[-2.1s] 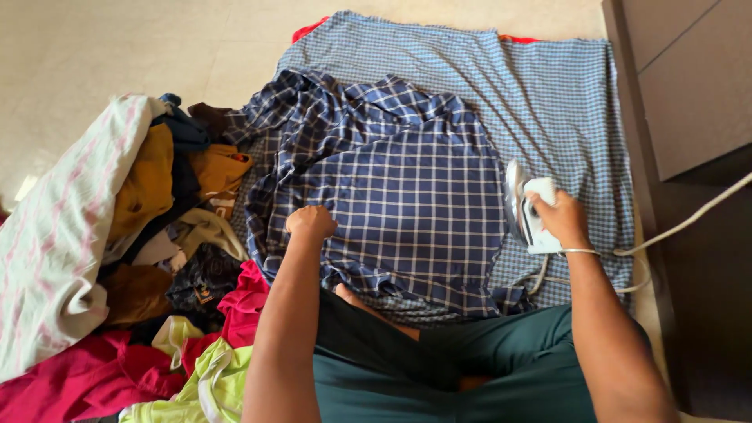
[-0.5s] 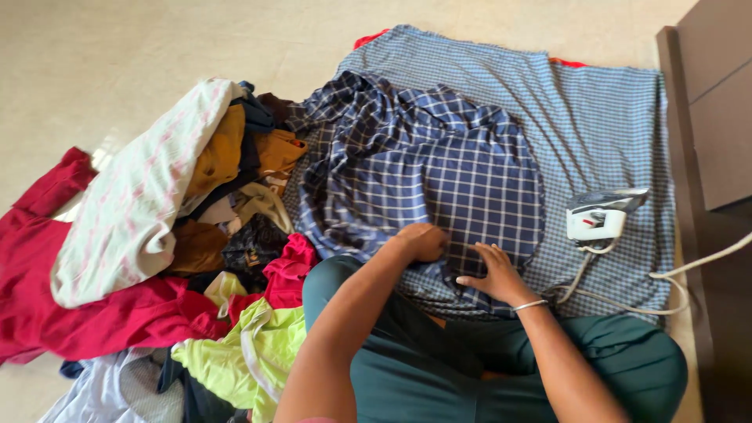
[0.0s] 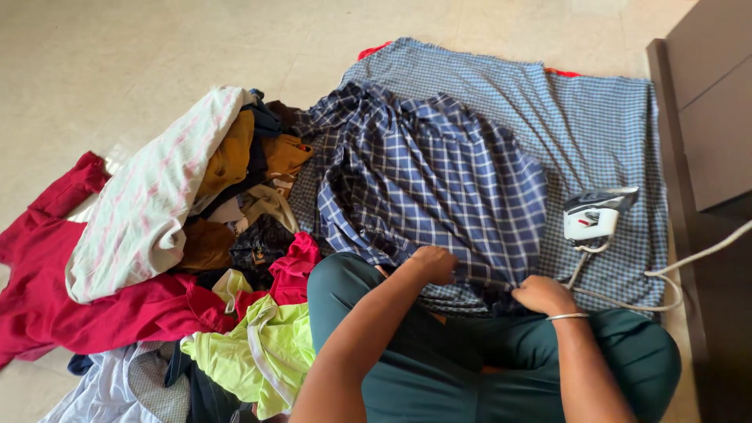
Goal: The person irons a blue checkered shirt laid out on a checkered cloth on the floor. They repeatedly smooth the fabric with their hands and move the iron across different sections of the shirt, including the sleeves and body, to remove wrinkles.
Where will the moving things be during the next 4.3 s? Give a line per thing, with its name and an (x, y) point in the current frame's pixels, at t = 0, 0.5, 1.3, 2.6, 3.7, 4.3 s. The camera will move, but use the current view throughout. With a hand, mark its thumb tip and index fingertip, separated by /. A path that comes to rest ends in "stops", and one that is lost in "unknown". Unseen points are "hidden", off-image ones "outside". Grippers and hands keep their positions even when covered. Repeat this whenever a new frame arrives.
navy blue checkered shirt: (429, 188) (444, 198) (451, 218) (434, 192) (423, 200) (415, 205)
left hand: (453, 282)/(454, 268) (447, 279)/(443, 268) (530, 318)/(499, 310) (380, 232)/(357, 223) (291, 251)/(281, 266) (350, 164)/(330, 160)
right hand: (514, 291)/(523, 294) (522, 300)/(539, 288) (497, 233)/(512, 234) (489, 269)/(504, 253) (513, 304)/(520, 299) (494, 177)/(510, 171)

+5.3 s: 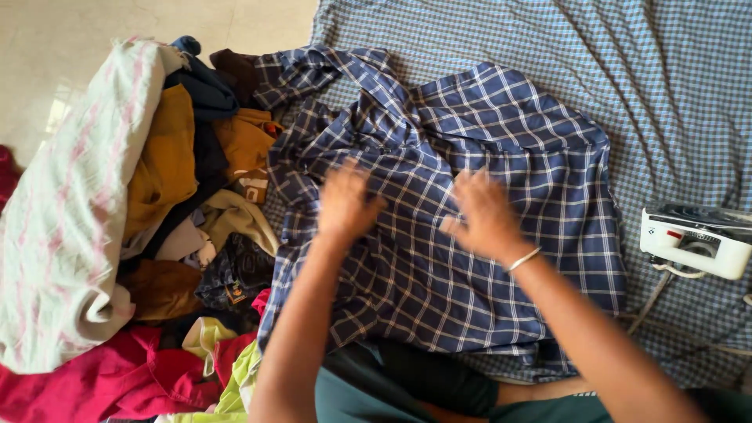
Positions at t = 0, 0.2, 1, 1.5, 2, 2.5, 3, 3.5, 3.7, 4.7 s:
navy blue checkered shirt: (447, 211) (444, 216) (465, 246) (472, 266) (470, 245) (460, 245) (456, 245) (458, 252) (465, 243) (467, 242)
left hand: (381, 204)/(362, 171) (380, 238)/(352, 190) (378, 316)/(368, 314) (442, 414)/(422, 401) (355, 211)/(308, 209) (288, 216)/(281, 218) (403, 220)/(390, 197) (413, 232)/(392, 188) (436, 277)/(425, 219) (388, 292)/(361, 248)
right hand: (446, 223)/(460, 184) (470, 247)/(484, 209) (563, 335)/(551, 326) (620, 353)/(613, 348) (556, 218)/(573, 197) (596, 148)/(610, 153) (461, 202)/(465, 187) (464, 210)/(482, 178) (463, 261)/(473, 223) (661, 277)/(686, 294)

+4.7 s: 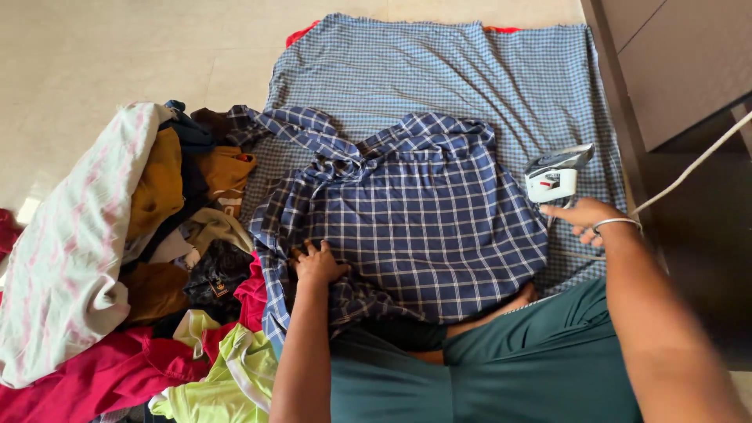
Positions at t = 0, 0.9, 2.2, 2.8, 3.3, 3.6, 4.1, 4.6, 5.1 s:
white corded clothes iron: (555, 176) (451, 245) (402, 224) (400, 222) (473, 201) (477, 207) (420, 238) (364, 219) (354, 191)
left hand: (349, 269)/(322, 238) (352, 265)/(325, 243) (352, 260)/(326, 247) (343, 255)/(325, 246) (343, 253)/(326, 245) (342, 251)/(325, 243) (339, 243)/(323, 240) (329, 235)/(318, 236) (330, 236)/(318, 234)
right hand: (543, 212)/(567, 224) (447, 257)/(443, 245) (385, 216)/(401, 212) (384, 218)/(399, 209) (461, 184)/(481, 179) (465, 197)/(485, 190) (410, 249)/(419, 236) (350, 224)/(361, 212) (339, 189)/(353, 181)

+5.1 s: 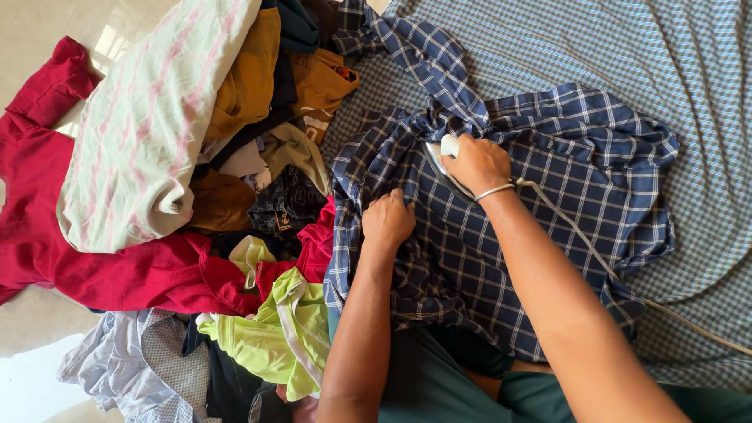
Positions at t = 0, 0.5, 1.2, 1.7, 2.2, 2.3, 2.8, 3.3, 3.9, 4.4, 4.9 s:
white corded clothes iron: (458, 165) (497, 177) (582, 215) (595, 255) (540, 265) (531, 261) (463, 220) (452, 196) (479, 235) (547, 253) (560, 240)
right hand: (443, 156)/(462, 151) (481, 162)/(504, 156) (570, 192)/(598, 193) (584, 245)/(604, 235) (524, 274)/(537, 258) (517, 268)/(528, 252) (447, 223)/(461, 212) (437, 186)/(456, 182) (462, 239)/(474, 227) (534, 256)/(547, 241) (548, 228)/(570, 222)

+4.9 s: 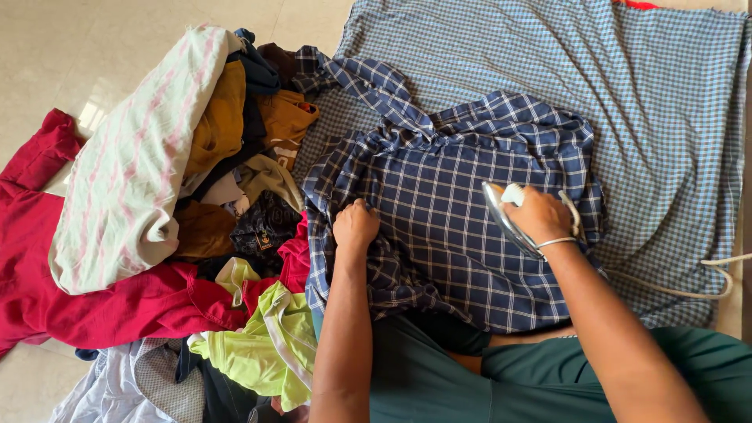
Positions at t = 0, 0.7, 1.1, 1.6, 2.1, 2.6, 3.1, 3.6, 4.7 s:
white corded clothes iron: (516, 215) (438, 217) (417, 187) (440, 173) (483, 178) (542, 195) (569, 221) (524, 231) (423, 213)
right hand: (503, 205)/(522, 198) (425, 219)/(436, 208) (406, 186)/(420, 177) (427, 163)/(445, 159) (471, 165)/(491, 161) (533, 177)/(556, 177) (559, 203)/(584, 204) (509, 225)/(524, 213) (408, 216)/(423, 208)

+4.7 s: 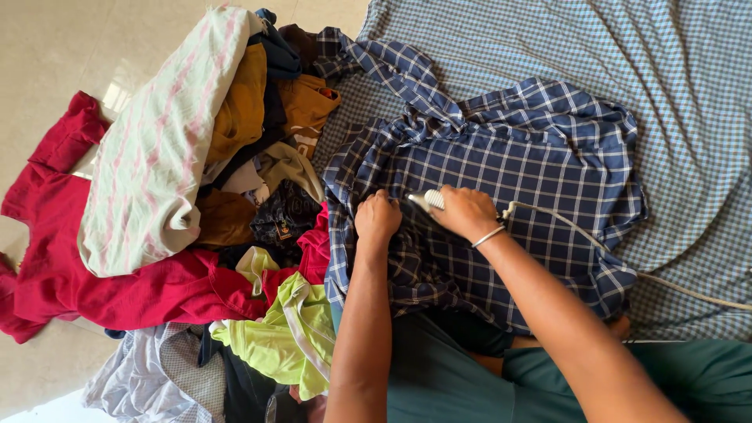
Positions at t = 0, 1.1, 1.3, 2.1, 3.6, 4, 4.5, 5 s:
white corded clothes iron: (447, 208) (471, 175) (497, 176) (611, 233) (523, 204) (491, 193) (442, 201) (477, 234)
right hand: (430, 211)/(446, 203) (459, 166)/(478, 162) (485, 162)/(505, 160) (605, 212)/(625, 216) (514, 193)/(531, 191) (477, 183)/(495, 179) (429, 203)/(446, 194) (465, 238)/(477, 229)

